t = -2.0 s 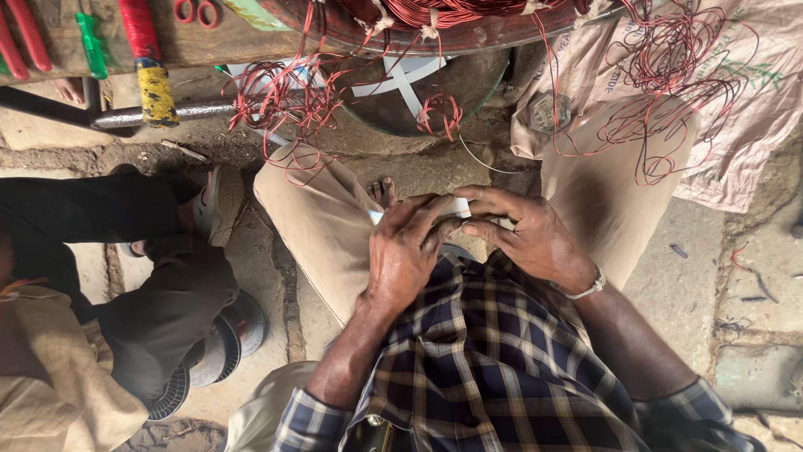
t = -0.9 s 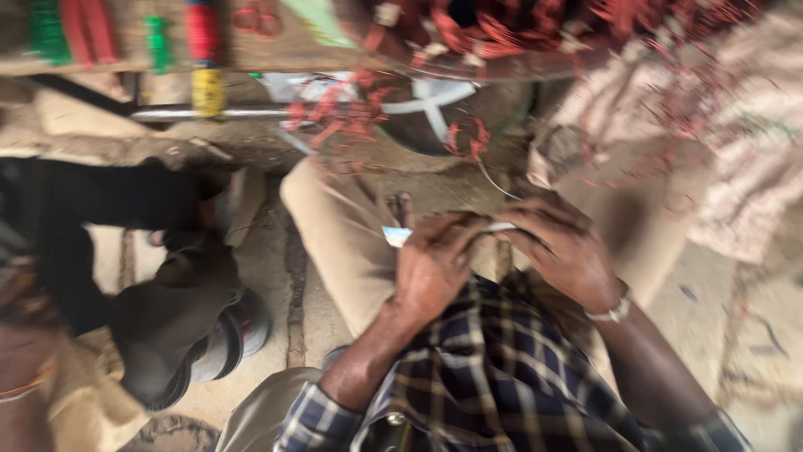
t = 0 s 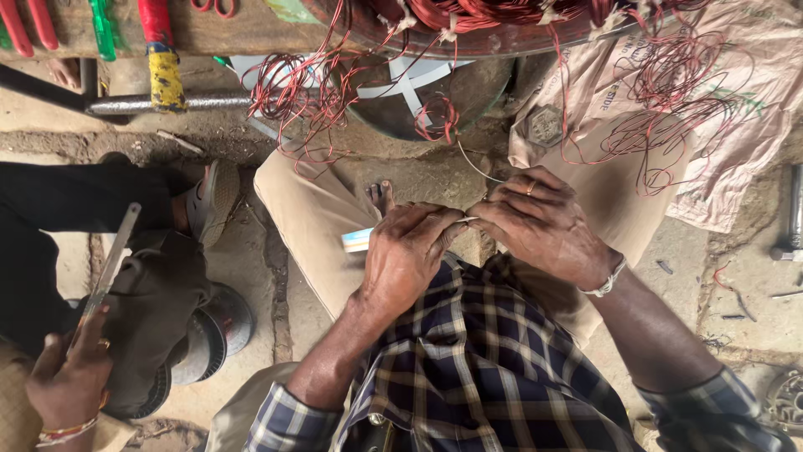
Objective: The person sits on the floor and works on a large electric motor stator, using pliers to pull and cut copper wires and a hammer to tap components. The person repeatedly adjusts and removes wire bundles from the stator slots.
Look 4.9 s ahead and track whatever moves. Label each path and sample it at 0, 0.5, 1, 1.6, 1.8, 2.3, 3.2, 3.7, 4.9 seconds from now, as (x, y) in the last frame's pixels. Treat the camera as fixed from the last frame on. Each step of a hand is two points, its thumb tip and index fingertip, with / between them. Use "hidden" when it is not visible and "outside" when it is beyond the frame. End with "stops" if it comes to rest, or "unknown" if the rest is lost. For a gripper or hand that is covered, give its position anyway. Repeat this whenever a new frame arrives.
white and blue insulation strip: (454, 222) (453, 222) (455, 216) (457, 216) (463, 217) (514, 211) (461, 195) (390, 243) (400, 227)
left hand: (459, 232)/(460, 211) (456, 230)/(453, 216) (443, 230)/(437, 206) (438, 231)/(436, 211) (435, 241)/(447, 214) (454, 227)/(459, 206) (413, 219)/(413, 219) (419, 239)/(415, 224) (440, 206)/(436, 198)
right hand: (478, 226)/(475, 208) (476, 228)/(472, 211) (483, 220)/(475, 196) (485, 223)/(474, 203) (484, 223)/(465, 209) (494, 216)/(484, 192) (485, 196)/(478, 172) (452, 237)/(445, 212) (461, 206)/(441, 182)

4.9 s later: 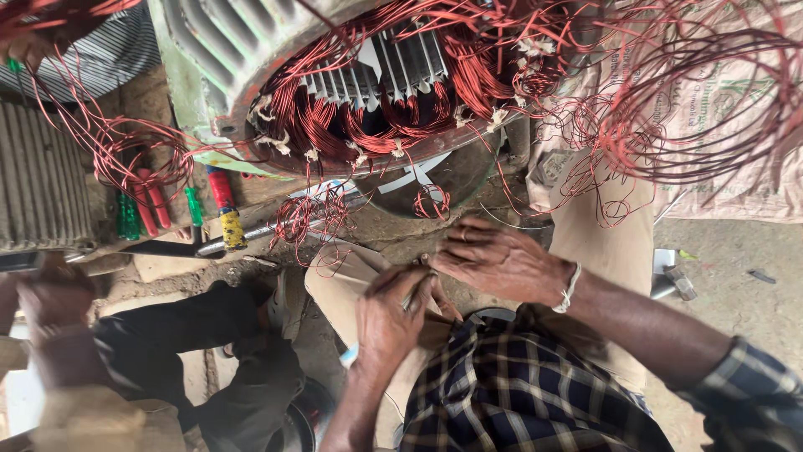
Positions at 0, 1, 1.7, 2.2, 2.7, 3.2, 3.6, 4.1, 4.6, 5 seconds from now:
white and blue insulation strip: (401, 305) (366, 224) (379, 212) (403, 208) (395, 209) (407, 211) (410, 181) (398, 165) (395, 180) (392, 191)
left hand: (431, 279)/(426, 272) (377, 124)/(361, 120) (375, 127)/(365, 121) (393, 133)/(385, 119) (387, 128)/(378, 122) (391, 125)/(380, 123) (379, 94)/(381, 107) (372, 84)/(370, 102) (415, 98)/(404, 112) (374, 104)/(360, 119)
right hand: (459, 269)/(430, 255) (443, 181)/(430, 133) (457, 187)/(459, 129) (415, 166)/(430, 95) (410, 167)/(424, 98) (412, 166)/(417, 107) (400, 187)/(410, 123) (403, 181)/(402, 142) (403, 173)/(390, 150) (415, 158)/(414, 124)

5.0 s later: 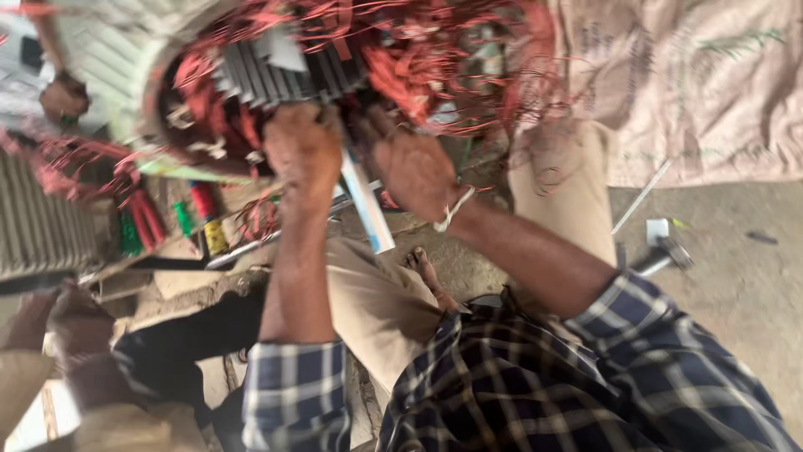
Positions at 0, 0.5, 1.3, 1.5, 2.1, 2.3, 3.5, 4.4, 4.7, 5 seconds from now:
white and blue insulation strip: (356, 186) (366, 190) (387, 183) (357, 167) (357, 151) (360, 161) (378, 161) (338, 155) stops
red-handled pliers: (141, 208) (141, 208) (141, 208) (141, 208) (141, 208) (141, 208) (141, 208) (141, 208) (141, 208) (140, 186)
left hand: (330, 105)/(319, 121) (336, 107)/(318, 113) (351, 81)/(332, 83) (328, 93)/(304, 94) (333, 116)/(335, 79) (332, 120)/(334, 82) (341, 70)/(339, 78) (195, 224)/(193, 236) (185, 203)/(159, 210) (194, 214)/(172, 222)
right hand: (371, 151)/(368, 119) (375, 145)/(359, 117) (389, 133)/(378, 114) (371, 128)/(359, 112) (357, 105)/(347, 89) (356, 108)/(348, 91) (379, 110)/(367, 90) (368, 131)/(348, 105) (405, 158)/(392, 140) (367, 155)/(375, 164)

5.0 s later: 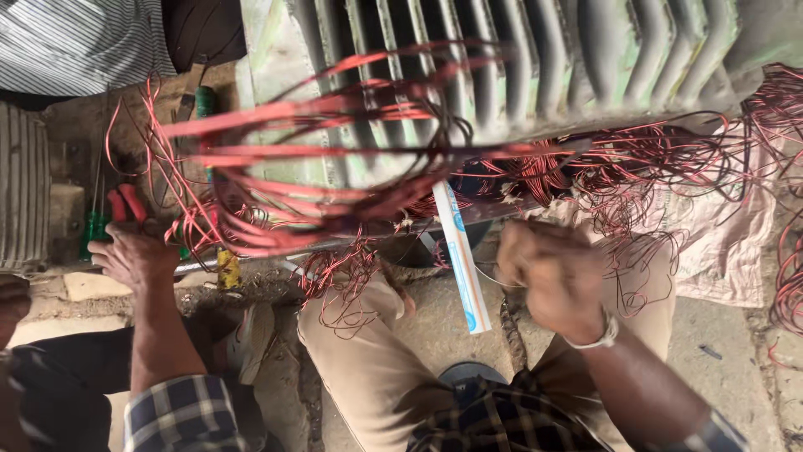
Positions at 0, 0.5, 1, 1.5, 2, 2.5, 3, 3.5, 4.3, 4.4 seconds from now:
white and blue insulation strip: (458, 249) (458, 249) (458, 249) (458, 249) (442, 240) (446, 241) (491, 240) (463, 223) stops
red-handled pliers: (124, 198) (81, 232) (382, 438) (573, 301) (543, 310) (553, 304) (585, 263) (516, 222) (520, 219) (510, 228)
left hand: (153, 224)/(115, 229) (91, 259)/(109, 244) (408, 399)/(397, 378) (470, 296)/(457, 296) (442, 162)/(428, 176) (437, 165)/(426, 176) (442, 212)/(459, 164) (435, 217)/(456, 175) (432, 218)/(454, 164) (439, 213)/(455, 163)
right hand: (506, 257)/(506, 265) (521, 178)/(525, 214) (454, 410)/(441, 369) (557, 320)/(538, 284) (537, 325)/(541, 277) (527, 337)/(525, 321) (522, 290)/(481, 274) (474, 247)/(452, 250) (473, 244)/(455, 237) (469, 236)/(447, 239)

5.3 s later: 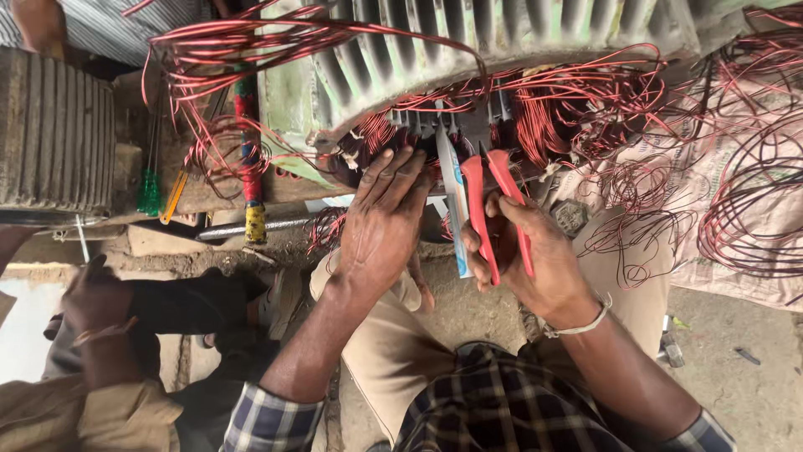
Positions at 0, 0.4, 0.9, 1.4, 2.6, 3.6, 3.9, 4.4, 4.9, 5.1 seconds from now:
white and blue insulation strip: (453, 201) (449, 208) (454, 203) (457, 200) (443, 186) (457, 202) (458, 202) (453, 194) (464, 199) (454, 177)
red-handled pliers: (487, 176) (458, 190) (455, 203) (456, 200) (491, 177) (459, 202) (454, 199) (457, 178) (463, 192) (485, 172)
left hand: (414, 206)/(424, 171) (417, 204)/(425, 166) (424, 205)/(448, 161) (428, 210)/(448, 164) (428, 201)/(430, 162) (429, 206)/(452, 164) (423, 201)/(450, 160) (437, 184)/(446, 133) (433, 195)/(443, 154) (421, 210)/(429, 179)
right hand: (493, 200)/(475, 220) (479, 219)/(463, 230) (480, 228)/(450, 231) (475, 230)/(450, 230) (506, 203)/(487, 221) (471, 217)/(444, 237) (470, 223)/(445, 233) (464, 184)/(445, 197) (480, 216)/(451, 227) (505, 198)/(481, 221)

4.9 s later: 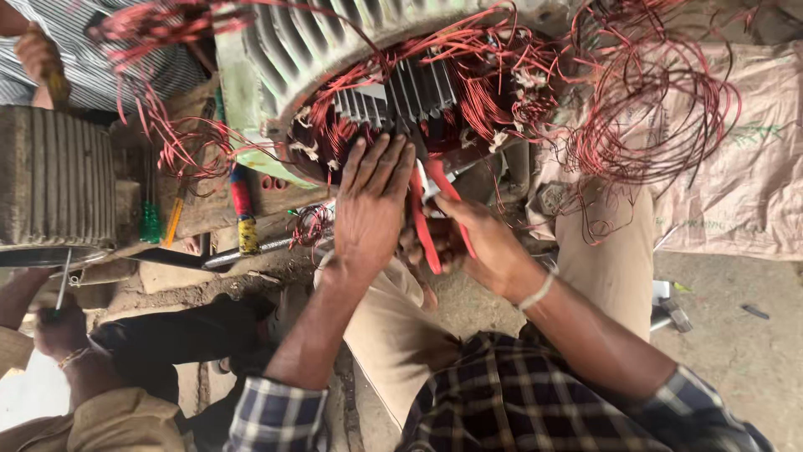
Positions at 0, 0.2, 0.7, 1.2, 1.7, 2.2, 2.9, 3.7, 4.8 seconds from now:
white and blue insulation strip: (424, 185) (411, 165) (411, 165) (425, 180) (423, 177) (417, 166) (408, 151) (426, 170) hidden
red-handled pliers: (424, 178) (440, 157) (447, 174) (425, 185) (423, 180) (420, 164) (436, 183) (429, 179) (424, 154)
left hand: (400, 186)/(403, 146) (391, 202)/(394, 172) (401, 194)/(404, 156) (398, 193)/(411, 150) (398, 189)/(410, 146) (402, 169)/(404, 122) (400, 211)/(392, 163) (398, 190)/(417, 148) (406, 165)/(407, 123)
right hand: (443, 199)/(419, 213) (461, 178)/(445, 203) (461, 198)/(441, 209) (440, 197)/(416, 218) (441, 199)/(419, 209) (422, 172)/(406, 192) (451, 214)/(434, 224) (450, 197)/(419, 213) (425, 179)/(413, 198)

